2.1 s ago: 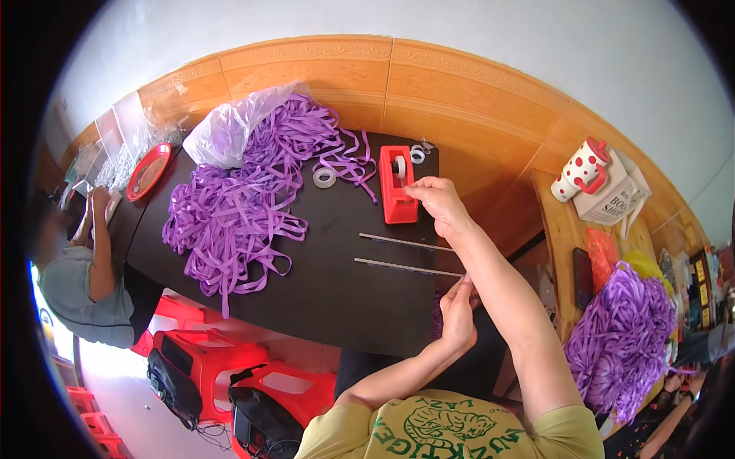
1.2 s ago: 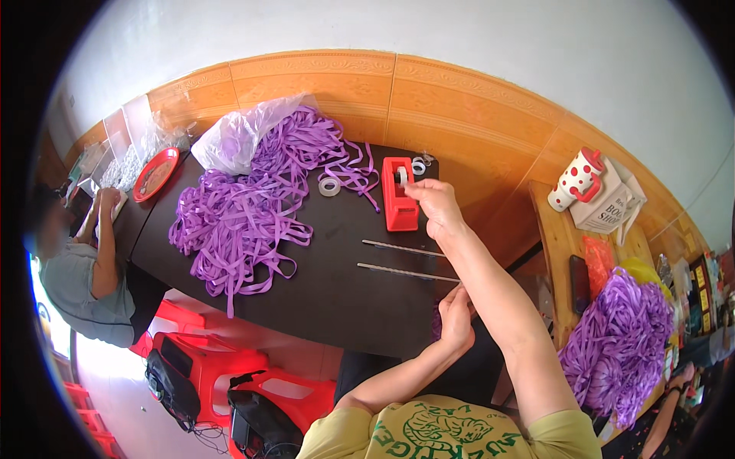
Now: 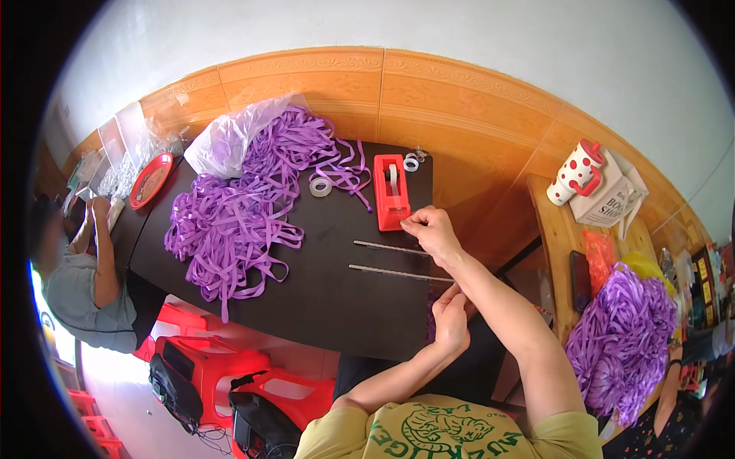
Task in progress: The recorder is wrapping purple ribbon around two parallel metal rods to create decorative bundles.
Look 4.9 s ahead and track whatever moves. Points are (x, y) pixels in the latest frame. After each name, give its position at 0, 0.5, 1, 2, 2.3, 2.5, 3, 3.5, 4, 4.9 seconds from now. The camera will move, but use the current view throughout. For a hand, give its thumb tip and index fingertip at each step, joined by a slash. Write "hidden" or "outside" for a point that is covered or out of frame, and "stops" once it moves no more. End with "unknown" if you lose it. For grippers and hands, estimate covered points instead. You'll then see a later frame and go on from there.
left hand: (464, 289)/(470, 280) (450, 277)/(463, 280) (444, 269)/(455, 281) (451, 266)/(455, 275) (450, 265)/(457, 272) (450, 267)/(455, 270) (449, 268)/(455, 271) (455, 277)/(459, 277) (459, 277)/(462, 273) (462, 276)/(465, 274)
right hand: (405, 223)/(408, 227) (473, 255)/(474, 264) (466, 270)/(463, 276) (461, 263)/(464, 276) (461, 252)/(456, 272) (464, 250)/(454, 269) (465, 272)/(459, 272) (456, 273)/(446, 271) (472, 246)/(463, 242) (459, 270)/(455, 269)

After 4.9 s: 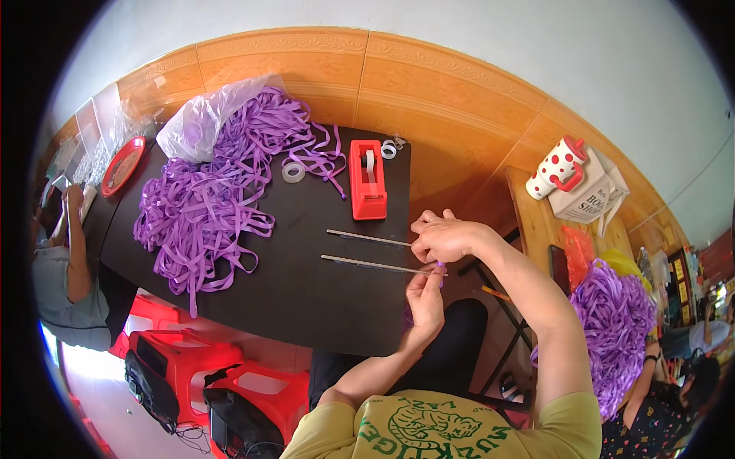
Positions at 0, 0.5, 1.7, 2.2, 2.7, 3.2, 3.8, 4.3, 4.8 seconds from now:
left hand: (439, 269)/(443, 266) (438, 269)/(442, 266) (436, 271)/(441, 269) (435, 270)/(439, 265) (433, 269)/(437, 267) (433, 270)/(437, 267) (431, 271)/(437, 276) (459, 374)/(453, 372) (393, 376)/(396, 376)
right hand: (437, 262)/(433, 262) (431, 260)/(428, 259) (437, 265)/(432, 263) (435, 260)/(435, 261) (442, 263)/(441, 264) (450, 262)/(446, 263) (432, 264)/(417, 259) (441, 258)/(440, 246) (446, 274)/(449, 267)

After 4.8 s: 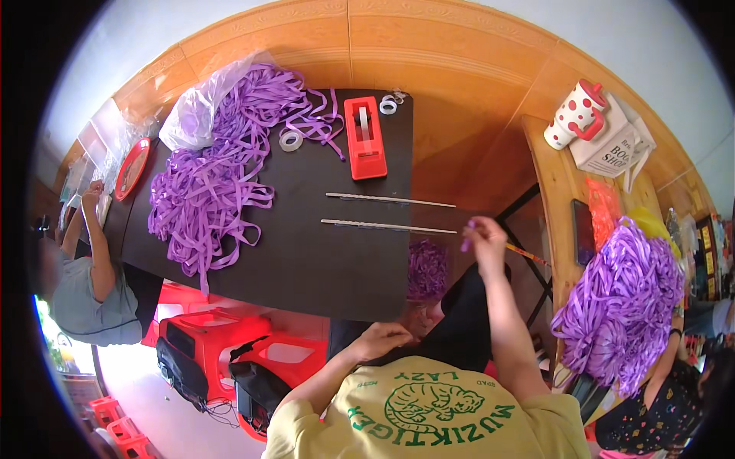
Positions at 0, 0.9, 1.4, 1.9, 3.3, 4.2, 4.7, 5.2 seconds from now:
purple ribbon strand: hidden hidden hidden hidden (154, 114) (144, 53) (491, 302) (477, 268)
left hand: (411, 337)/(415, 338) (328, 347)/(339, 349) (325, 305)/(334, 307) (329, 305)/(334, 305) (133, 68)/(154, 71) unknown
right hand: (468, 229)/(470, 221) (487, 326)/(478, 328) (480, 309)/(474, 314) (485, 314)/(485, 318) (483, 289)/(483, 284) (480, 269)/(476, 263) (499, 284)/(495, 259) (484, 267)/(478, 259)

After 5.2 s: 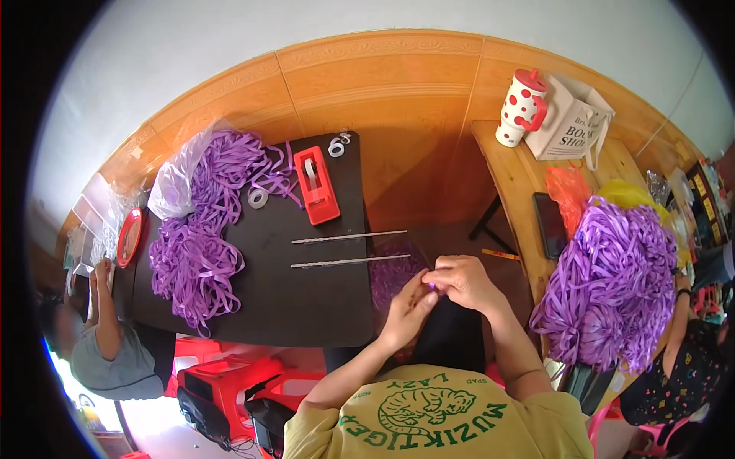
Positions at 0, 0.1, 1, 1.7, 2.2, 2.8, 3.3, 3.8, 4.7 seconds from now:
purple ribbon strand: (433, 287) (434, 284) (418, 251) (399, 251) (402, 286) (404, 275) (399, 272) (400, 279) (399, 282)
left hand: (432, 298)/(427, 278) (429, 294)/(433, 287) (420, 260)/(424, 256) (398, 256)/(398, 252) (404, 270)/(406, 266) (403, 270)/(404, 268) (398, 311)/(403, 310) (396, 325)/(399, 330) (402, 336)/(397, 331)
right hand: (439, 285)/(430, 279) (439, 284)/(432, 276) (420, 232)/(415, 227) (400, 257)/(398, 252) (403, 310)/(401, 309) (406, 315)/(405, 313) (400, 304)/(401, 302) (404, 331)/(404, 331) (403, 324)/(402, 324)

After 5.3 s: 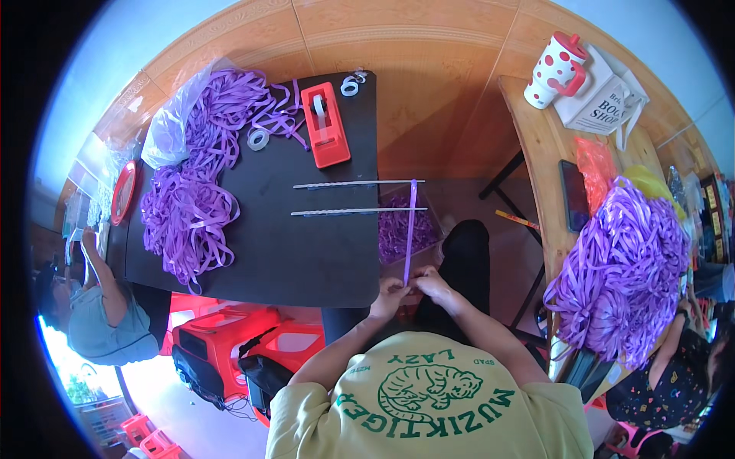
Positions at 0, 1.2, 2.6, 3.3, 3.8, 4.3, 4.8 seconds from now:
purple ribbon strand: (410, 233) (408, 233) (410, 212) (411, 218) (410, 241) (413, 246) (418, 250)
left hand: (407, 289)/(401, 286) (404, 289)/(400, 282) (411, 220)/(417, 221) (412, 240)/(416, 241) (412, 225)/(417, 228) (412, 209)/(416, 206) (417, 218)/(416, 206)
right hand: (409, 283)/(406, 283) (406, 281)/(404, 282) (404, 291)/(402, 290) (397, 271)/(395, 258) (403, 311)/(405, 311) (410, 322)/(408, 316) (412, 327)/(410, 323)

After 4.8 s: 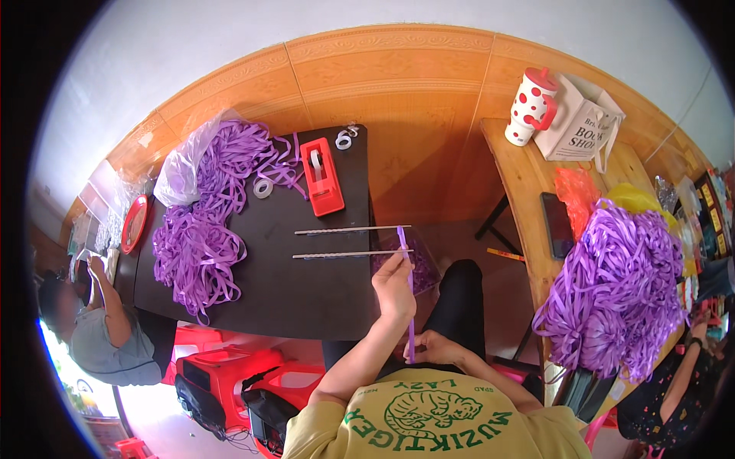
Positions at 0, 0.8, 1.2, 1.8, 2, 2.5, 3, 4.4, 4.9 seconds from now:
purple ribbon strand: (410, 289) (407, 289) (408, 290) (401, 254) (402, 246) (421, 255) (435, 295) (425, 313) (421, 306)
left hand: (408, 260)/(406, 249) (404, 268)/(400, 264) (408, 265)/(408, 262) (405, 264)/(410, 262) (404, 267)/(407, 266) (425, 266)/(425, 257) (427, 292)/(431, 283) (421, 307)/(420, 302) (414, 309)/(413, 303)
right hand: (409, 361)/(406, 358) (408, 358)/(407, 355) (406, 359)/(403, 353) (436, 276)/(433, 269) (419, 231)/(410, 222) (437, 251)/(434, 244) (439, 294)/(436, 287) (432, 307)/(434, 302) (430, 309)/(424, 297)

